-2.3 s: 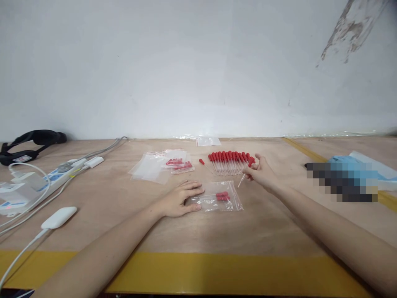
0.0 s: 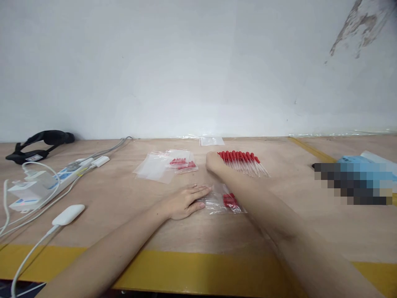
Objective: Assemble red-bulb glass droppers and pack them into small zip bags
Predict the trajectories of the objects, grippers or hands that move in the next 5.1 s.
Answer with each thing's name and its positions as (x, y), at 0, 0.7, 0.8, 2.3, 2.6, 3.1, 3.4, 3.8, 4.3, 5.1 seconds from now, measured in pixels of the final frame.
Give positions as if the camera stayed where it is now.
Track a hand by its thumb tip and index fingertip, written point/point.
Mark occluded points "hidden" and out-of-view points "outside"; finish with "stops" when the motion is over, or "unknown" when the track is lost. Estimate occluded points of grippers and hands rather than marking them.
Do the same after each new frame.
clear zip bag: (218, 200) (218, 200) (218, 200) (218, 200) (218, 200) (218, 200) (218, 200) (228, 198) stops
red-bulb glass dropper: (233, 171) (254, 177) (255, 178) (223, 193) (223, 193) (223, 193) (223, 193) hidden hidden hidden
red-bulb glass dropper: hidden hidden hidden hidden (223, 158) (225, 159) (261, 168) (248, 179) (245, 180) (224, 188)
right hand: (208, 163)/(207, 159) (255, 168)/(262, 159) (254, 171)/(261, 163) (237, 172)/(238, 173) (220, 155)/(219, 156) (225, 148)/(225, 147) (259, 156)/(262, 155) (254, 168)/(261, 170) (252, 172)/(258, 172) (233, 185)/(235, 185)

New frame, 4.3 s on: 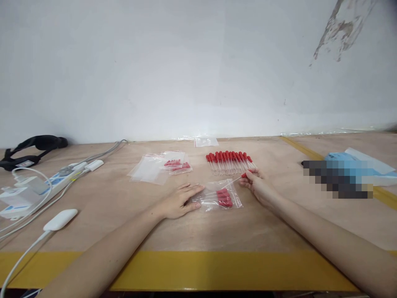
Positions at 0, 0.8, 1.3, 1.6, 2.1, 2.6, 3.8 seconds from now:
clear zip bag: (216, 195) (217, 194) (216, 195) (213, 195) (210, 196) (185, 160) (172, 164)
red-bulb glass dropper: (237, 180) (217, 188) hidden hidden hidden hidden hidden
right hand: (243, 171)/(249, 171) (225, 184)/(228, 184) (227, 182)/(227, 182) (227, 189)/(228, 190) (230, 189)/(231, 187) (233, 188)/(229, 188) (234, 189)/(229, 188)

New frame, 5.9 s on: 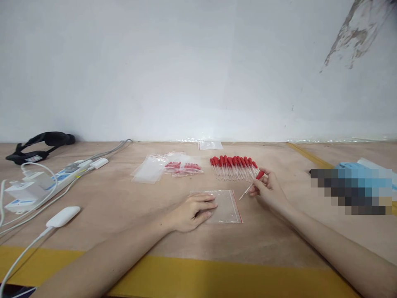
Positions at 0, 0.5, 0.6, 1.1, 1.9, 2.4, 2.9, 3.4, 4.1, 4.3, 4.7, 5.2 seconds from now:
clear zip bag: (221, 207) (220, 201) (218, 200) (220, 202) (226, 203) stops
red-bulb glass dropper: (252, 185) (235, 191) (231, 194) (228, 197) (221, 203) stops
red-bulb glass dropper: hidden hidden hidden hidden hidden hidden (232, 163) (250, 176) (236, 194) (227, 195) (225, 196) (223, 198)
left hand: (211, 215)/(220, 206) (212, 213)/(219, 193) (212, 214)/(218, 192) (209, 208)/(217, 192) (208, 213)/(216, 202) (206, 210)/(213, 201) (206, 211)/(214, 200) (206, 211)/(214, 200) (206, 211)/(214, 192) (206, 211)/(214, 192) (206, 211)/(214, 197) (206, 210)/(213, 197)
right hand: (252, 179)/(259, 169) (243, 186)/(244, 183) (241, 192)/(241, 188) (237, 199)/(237, 196) (238, 190)/(235, 194) (239, 193)/(241, 187) (231, 164)/(234, 156) (249, 167)/(256, 156) (241, 195)/(241, 192) (235, 196)/(231, 196) (238, 194)/(233, 195) (237, 163)/(238, 161)

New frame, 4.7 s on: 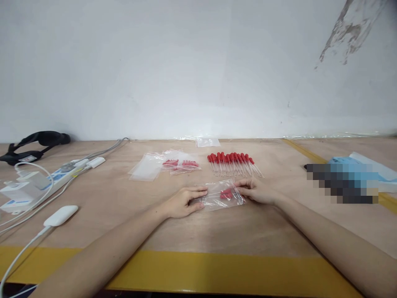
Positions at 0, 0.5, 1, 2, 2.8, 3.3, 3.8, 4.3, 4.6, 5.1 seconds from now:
red-bulb glass dropper: hidden (236, 159) (235, 158) (238, 181) (219, 193) (216, 191) (216, 191) (216, 189) (216, 190) hidden
red-bulb glass dropper: hidden hidden hidden hidden hidden (222, 161) (238, 164) (234, 182) (233, 186) (218, 193)
right hand: (235, 189)/(230, 191) (234, 159)/(235, 158) (237, 160)/(240, 150) (242, 175)/(245, 175) (232, 186)/(231, 189) (223, 164)/(222, 158) (235, 163)/(240, 149) (239, 175)/(243, 172) (235, 189)/(236, 187) (234, 182)/(236, 181)

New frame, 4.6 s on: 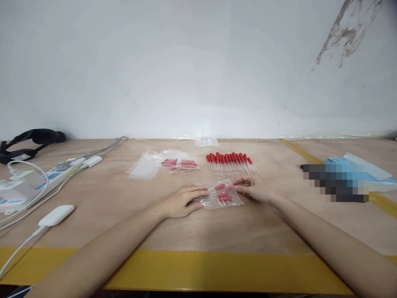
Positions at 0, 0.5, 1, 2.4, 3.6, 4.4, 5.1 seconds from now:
clear zip bag: (219, 195) (219, 194) (220, 194) (218, 192) (219, 193) (200, 157) (191, 164)
clear zip bag: hidden hidden hidden hidden (145, 167) (145, 164) (155, 154)
red-bulb glass dropper: (231, 185) (217, 192) (216, 190) hidden hidden hidden hidden
red-bulb glass dropper: hidden hidden (229, 161) (241, 180) (217, 193) hidden hidden
left hand: (203, 206)/(212, 193) (203, 206)/(212, 196) (202, 206)/(211, 196) (203, 205)/(214, 195) (203, 205)/(215, 197) (153, 170)/(145, 168) (147, 156)/(148, 153)
right hand: (233, 188)/(234, 186) (232, 182)/(235, 180) (228, 161)/(228, 162) (239, 175)/(246, 172) (227, 182)/(229, 185) (207, 155)/(206, 153) (224, 164)/(225, 165)

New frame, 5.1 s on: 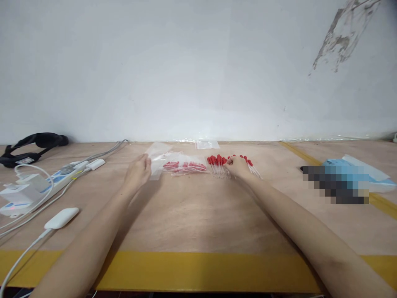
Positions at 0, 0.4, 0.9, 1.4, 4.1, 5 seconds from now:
clear zip bag: (158, 157) (220, 203) (222, 200) stops
red-bulb glass dropper: hidden (220, 160) (220, 160) (247, 177) (218, 195) (217, 192)
red-bulb glass dropper: hidden hidden hidden hidden (229, 162) (236, 194)
left hand: (150, 159)/(150, 156) (206, 216)/(213, 196) (207, 211)/(213, 198) (207, 211)/(214, 198) (206, 210)/(213, 199) (207, 210)/(213, 195)
right hand: (225, 166)/(226, 167) (218, 157)/(220, 157) (219, 157)/(220, 155) (251, 165)/(255, 162) (223, 163)/(224, 157) (240, 194)/(242, 192)

